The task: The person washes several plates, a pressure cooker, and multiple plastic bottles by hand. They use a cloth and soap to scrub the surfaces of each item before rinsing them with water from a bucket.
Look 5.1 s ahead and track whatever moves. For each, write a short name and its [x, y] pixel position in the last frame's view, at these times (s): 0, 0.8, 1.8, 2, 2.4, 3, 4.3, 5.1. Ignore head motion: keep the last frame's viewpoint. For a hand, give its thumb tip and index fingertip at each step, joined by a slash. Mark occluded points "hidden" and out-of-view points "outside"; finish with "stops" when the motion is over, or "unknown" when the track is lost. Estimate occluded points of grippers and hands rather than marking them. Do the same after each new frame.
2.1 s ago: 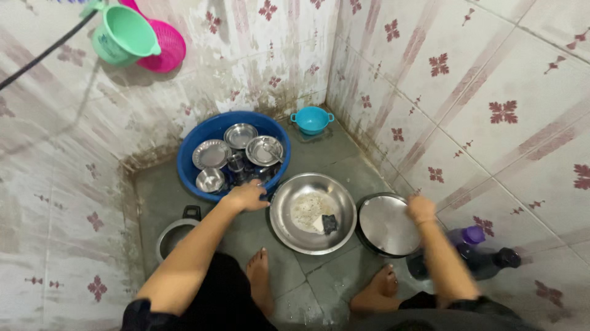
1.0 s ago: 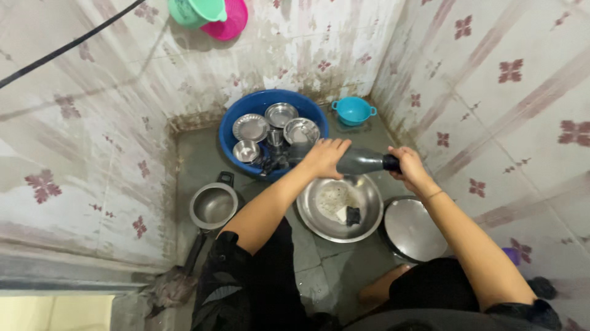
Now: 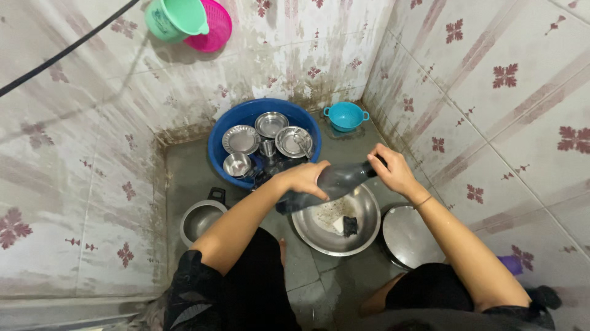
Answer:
dark translucent plastic bottle: [323, 186] [311, 184] [274, 206] [275, 200] [279, 213] [272, 237] [268, 195] [268, 195]
black bottle cap: [376, 165] [361, 177] [311, 248] [305, 248] [324, 232] hidden [311, 204] [311, 203]
dark scrub pad: [349, 225] [349, 225] [349, 225] [349, 225] [349, 225] [349, 225] [343, 222] [319, 199]
left hand: [324, 199]/[329, 169] [305, 201]/[311, 167] [293, 224]/[299, 214] [292, 217]/[296, 208] [278, 233]/[277, 218] [277, 252]/[262, 232] [310, 211]/[311, 200] [312, 212]/[309, 199]
right hand: [370, 156]/[373, 158] [363, 168]/[362, 165] [307, 257]/[310, 245] [294, 255]/[301, 245] [314, 236]/[328, 227] [338, 225]/[332, 218] [349, 220]/[349, 218] [320, 205]/[320, 198]

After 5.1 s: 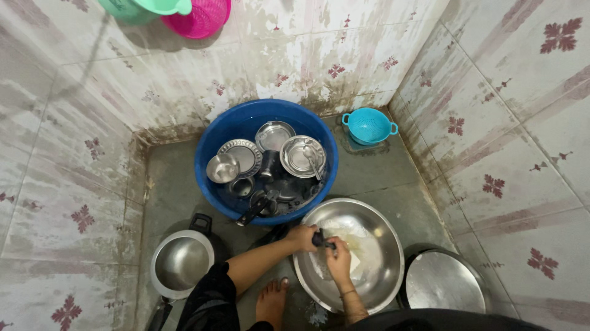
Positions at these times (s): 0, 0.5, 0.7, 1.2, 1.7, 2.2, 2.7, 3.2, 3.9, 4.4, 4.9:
black bottle cap: [317, 238] [349, 221] [355, 213] [348, 236] [339, 216] [343, 221] [357, 231] [340, 218] hidden hidden hidden
dark scrub pad: [329, 245] [355, 227] [356, 233] [359, 248] [372, 235] [365, 242] [375, 240] [357, 231] [355, 237] [360, 240] [362, 240]
left hand: [317, 252]/[315, 233] [353, 240]/[352, 227] [356, 229]/[362, 216] [346, 241]/[349, 229] [348, 225]/[340, 209] [346, 221]/[356, 228] [357, 230]/[360, 231] [340, 218]/[341, 217] [347, 227]/[349, 226] [350, 244]/[350, 241] [351, 233]/[351, 235]
right hand: [329, 248]/[329, 240] [353, 226]/[354, 219] [369, 233]/[359, 222] [343, 244]/[346, 236] [378, 223]/[370, 222] [354, 230]/[354, 223] [381, 213]/[368, 225] [348, 236]/[347, 222] [344, 238]/[350, 225] [346, 250]/[345, 239] [345, 242]/[347, 232]

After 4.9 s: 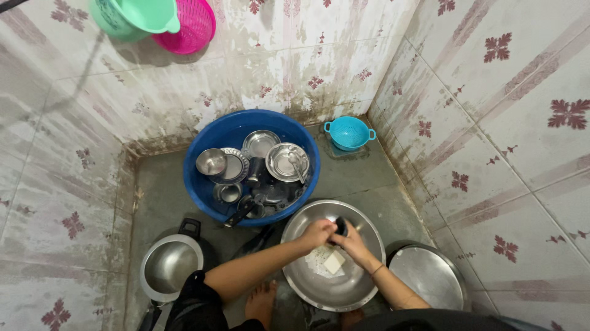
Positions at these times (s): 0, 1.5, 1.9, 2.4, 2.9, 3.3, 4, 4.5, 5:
black bottle cap: hidden [319, 215] [281, 184] hidden hidden hidden hidden hidden hidden
dark scrub pad: [340, 227] [342, 240] [351, 249] [347, 257] [327, 270] stops
purple plastic bottle: hidden hidden hidden hidden [473, 309] [473, 309] [488, 265] [358, 226] [322, 243]
purple bottle cap: hidden hidden hidden hidden [498, 306] [517, 301] [556, 293] [416, 200] [359, 235]
left hand: [336, 228]/[336, 231] [312, 200]/[318, 202] [285, 189]/[281, 179] [284, 207]/[289, 205] [274, 255]/[281, 235] [280, 263]/[287, 249] [294, 255]/[303, 246] [316, 215]/[330, 223] [317, 263]/[320, 225]
right hand: [329, 236]/[332, 226] [345, 227]/[338, 221] [342, 243]/[341, 237] [347, 260]/[343, 239] [349, 266]/[349, 252] [492, 292]/[514, 291] [550, 288]/[549, 285] [406, 194]/[400, 197] [356, 219]/[354, 226]

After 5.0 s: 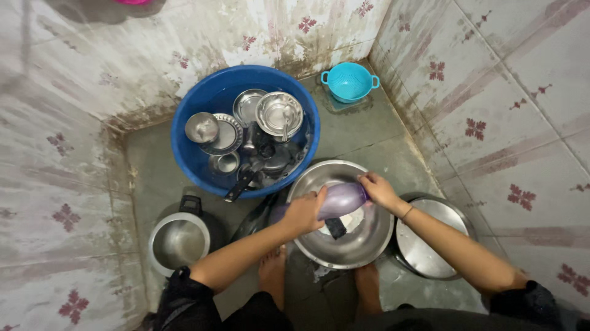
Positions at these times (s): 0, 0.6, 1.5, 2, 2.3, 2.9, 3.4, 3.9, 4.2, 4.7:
purple plastic bottle: [327, 202] [308, 227] [308, 218] [312, 220] [315, 220] [317, 221] [311, 238] [307, 245] [298, 249] [297, 249]
purple bottle cap: [365, 191] [353, 216] [353, 212] [357, 215] [363, 218] [366, 218] [365, 229] [357, 240] [345, 256] [343, 256]
left hand: [324, 224]/[324, 186] [304, 248]/[310, 211] [302, 237]/[311, 202] [306, 239]/[314, 205] [309, 239]/[314, 204] [312, 242]/[323, 199] [312, 257]/[325, 220] [305, 262]/[319, 232] [290, 266]/[310, 239] [288, 266]/[310, 239]
right hand: [360, 176]/[359, 183] [350, 199]/[352, 213] [349, 209]/[345, 201] [356, 216]/[350, 205] [356, 209]/[354, 209] [358, 210]/[356, 209] [357, 234]/[349, 220] [354, 221]/[347, 230] [346, 256]/[341, 245] [342, 241]/[341, 236]

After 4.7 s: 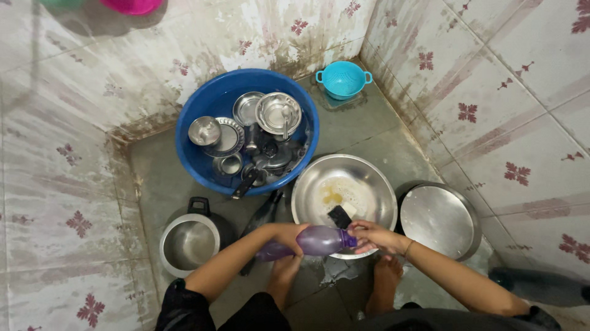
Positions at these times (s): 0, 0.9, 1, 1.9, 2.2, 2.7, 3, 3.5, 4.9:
dark scrub pad: [339, 217] [339, 217] [339, 217] [339, 217] [339, 217] [335, 214] [345, 205] [377, 204] [372, 190]
purple plastic bottle: [306, 242] [294, 234] [302, 235] [416, 171] [416, 171] [417, 163] stops
purple bottle cap: [353, 240] [338, 180] [338, 180] [338, 180] [338, 180] [338, 180] [338, 180] hidden [359, 187]
left hand: [299, 257]/[319, 231] [293, 247]/[300, 236] [296, 249]/[303, 229] [304, 232]/[308, 216] [301, 230]/[304, 217] [309, 227]/[311, 213] [314, 228]/[318, 216] [341, 195]/[339, 188] [350, 195]/[351, 181]
right hand: [351, 231]/[349, 227] [356, 228]/[355, 217] [350, 232]/[349, 221] [427, 160]/[440, 148] [420, 166]/[435, 145] [342, 219]/[339, 211] [349, 218]/[341, 205] [380, 201]/[376, 194] [353, 195]/[347, 187]

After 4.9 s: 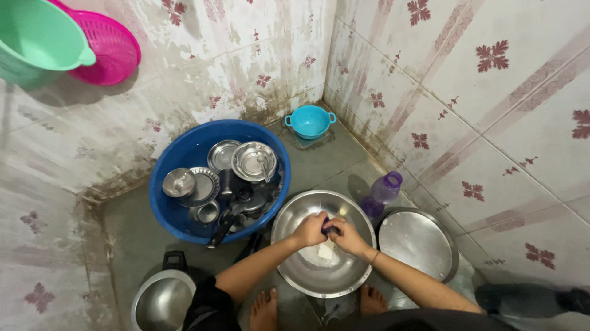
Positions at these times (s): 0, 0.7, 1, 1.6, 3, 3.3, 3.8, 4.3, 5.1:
dark scrub pad: [334, 228] hidden hidden hidden hidden [334, 221] [339, 219] [337, 214] [339, 208]
purple bottle cap: [325, 226] [323, 225] [324, 216] [322, 217] [317, 223] [318, 216] [313, 226] [324, 215] [325, 207]
left hand: [328, 233]/[326, 219] [322, 234]/[320, 220] [328, 220]/[321, 211] [323, 226]/[321, 212] [321, 234]/[315, 219] [323, 227]/[321, 202] [316, 216]/[319, 222] [320, 209]/[327, 213] [316, 201]/[322, 204]
right hand: [330, 233]/[323, 225] [333, 236]/[322, 230] [331, 229]/[322, 222] [328, 230]/[322, 222] [326, 235]/[318, 230] [339, 221]/[334, 217] [340, 216]/[339, 216] [329, 214]/[330, 201] [337, 210]/[337, 202]

